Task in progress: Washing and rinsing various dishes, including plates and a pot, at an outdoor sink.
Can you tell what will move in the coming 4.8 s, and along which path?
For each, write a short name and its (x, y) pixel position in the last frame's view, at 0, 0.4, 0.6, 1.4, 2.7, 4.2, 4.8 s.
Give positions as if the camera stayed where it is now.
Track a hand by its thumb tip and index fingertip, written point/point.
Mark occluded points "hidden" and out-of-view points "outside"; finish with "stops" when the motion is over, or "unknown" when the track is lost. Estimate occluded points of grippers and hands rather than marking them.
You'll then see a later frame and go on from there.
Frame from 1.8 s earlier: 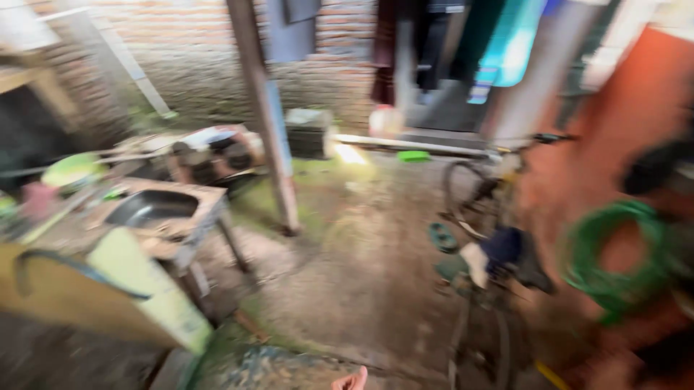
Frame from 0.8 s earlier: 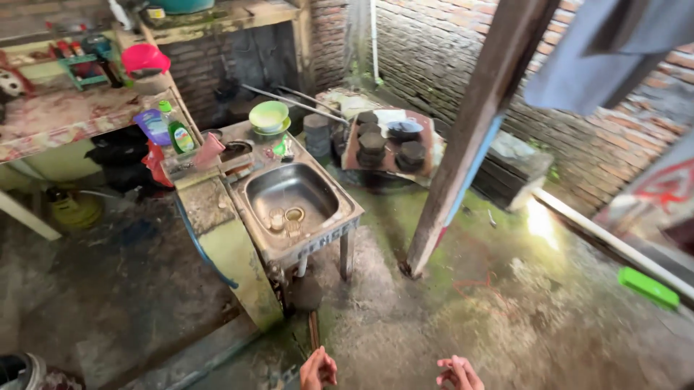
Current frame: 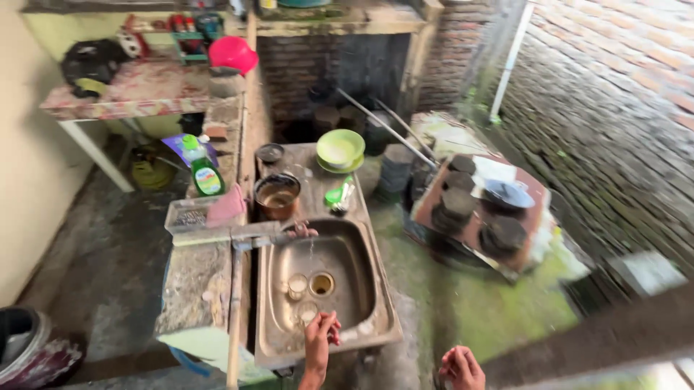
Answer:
pale green plate: (340, 146) (340, 146) (340, 146) (340, 146) (336, 181) (338, 267) (322, 246)
left hand: (330, 313)/(334, 325) (324, 250)/(326, 257) (319, 220)/(304, 218) (322, 216)/(305, 218) (329, 246)/(324, 247) (346, 308)/(355, 302) (330, 283)/(330, 277)
right hand: (458, 349)/(452, 349) (438, 232)/(432, 237) (438, 205)/(434, 210) (398, 156)/(398, 161) (344, 177)/(338, 174) (338, 244)/(337, 253) (324, 222)/(322, 230)

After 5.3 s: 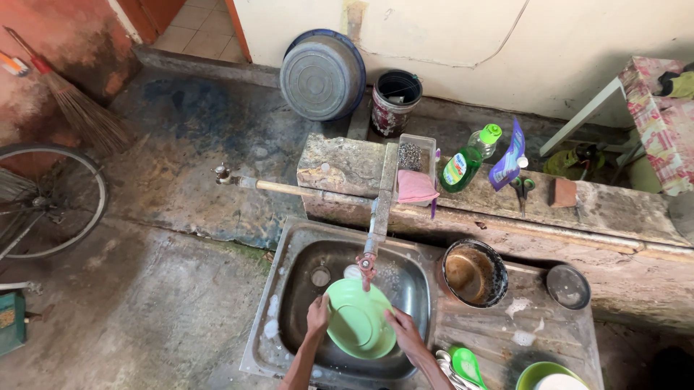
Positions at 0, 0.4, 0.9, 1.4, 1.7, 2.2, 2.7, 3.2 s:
pale green plate: (360, 319) (340, 296) (374, 289) (355, 301) (362, 323) (376, 279) (374, 315) (354, 295)
left hand: (326, 292)/(326, 296) (354, 294)/(346, 271) (357, 322)/(356, 292) (341, 316)/(341, 321) (342, 341)/(346, 344) (344, 294)/(341, 292) (340, 303)/(347, 311) (326, 300)/(333, 305)
right hand: (385, 311)/(377, 305) (363, 291)/(357, 294) (391, 275)/(382, 279) (381, 321)/(380, 317) (392, 325)/(394, 320) (401, 303)/(406, 294) (360, 307)/(369, 284) (378, 299)/(395, 286)

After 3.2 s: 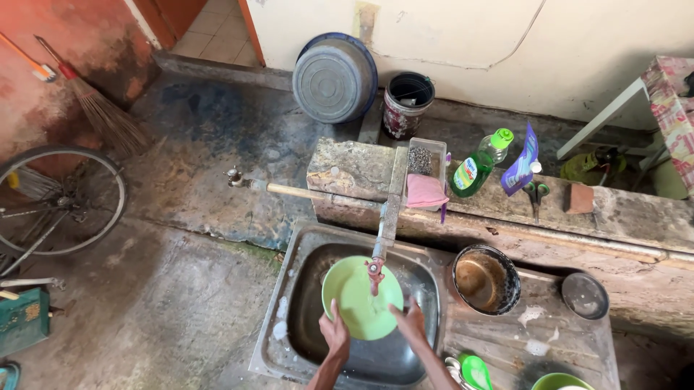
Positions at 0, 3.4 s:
pale green plate: (362, 298) (644, 218)
white bowl: (574, 388) outside
left hand: (334, 302)/(341, 307) (348, 300)/(351, 297)
right hand: (386, 302)/(403, 290) outside

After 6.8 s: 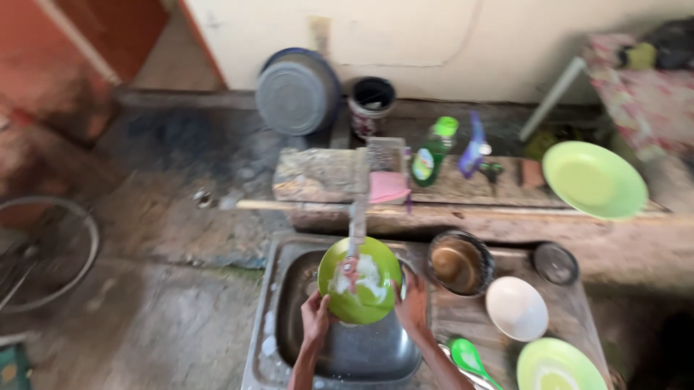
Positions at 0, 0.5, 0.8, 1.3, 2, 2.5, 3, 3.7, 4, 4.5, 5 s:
dark lime green plate: (360, 280) (337, 292) (343, 301) (347, 288) (383, 314) (351, 320) (350, 292) (361, 324) (375, 303) (359, 314) (365, 294)
left hand: (328, 295)/(331, 287) (315, 287)/(311, 289) (310, 293)/(308, 297) (317, 325)/(319, 333) (333, 322)/(336, 323) (333, 309)/(328, 305) (348, 308)/(341, 277) (334, 334)/(331, 330) (351, 329)/(349, 324) (326, 321)/(322, 319) (343, 306)/(342, 305)
right hand: (390, 285)/(397, 275) (349, 325)/(341, 314) (358, 302)/(356, 300) (369, 298)/(363, 297) (420, 301)/(414, 295) (368, 301)/(366, 297) (369, 280)/(363, 278) (395, 322)/(392, 324) (407, 309)/(410, 302) (395, 321)/(393, 317) (400, 303)/(402, 293)

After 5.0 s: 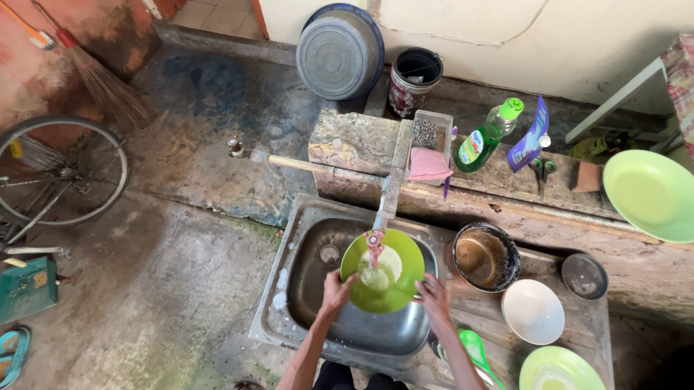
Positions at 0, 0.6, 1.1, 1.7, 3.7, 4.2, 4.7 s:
dark lime green plate: (382, 270) (372, 296) (384, 260) (350, 286) (658, 199) (648, 195) (648, 195)
pale green plate: (562, 374) (562, 374) (562, 374) (562, 374) (562, 374) (562, 374) outside
left hand: (359, 277)/(358, 276) (337, 292)/(331, 302) (360, 263)/(360, 261) (315, 298)/(316, 314) unknown
right hand: (415, 285)/(419, 275) (396, 300)/(395, 294) (404, 271)/(402, 269) (368, 283)/(364, 264) (653, 228)/(652, 242) (645, 309)/(640, 331) outside

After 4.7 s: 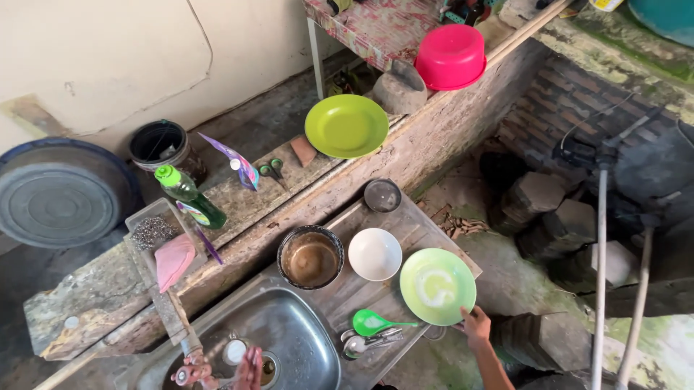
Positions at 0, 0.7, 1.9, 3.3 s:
pale green plate: (437, 286) (283, 330) (273, 352) (243, 355)
left hand: (232, 366)/(247, 352) (248, 369)/(261, 365) (265, 388)/(269, 384) (231, 378)/(229, 371)
right hand: (459, 308)/(460, 308) (326, 316)/(325, 304) (297, 348)/(298, 340) (267, 384)/(254, 353)

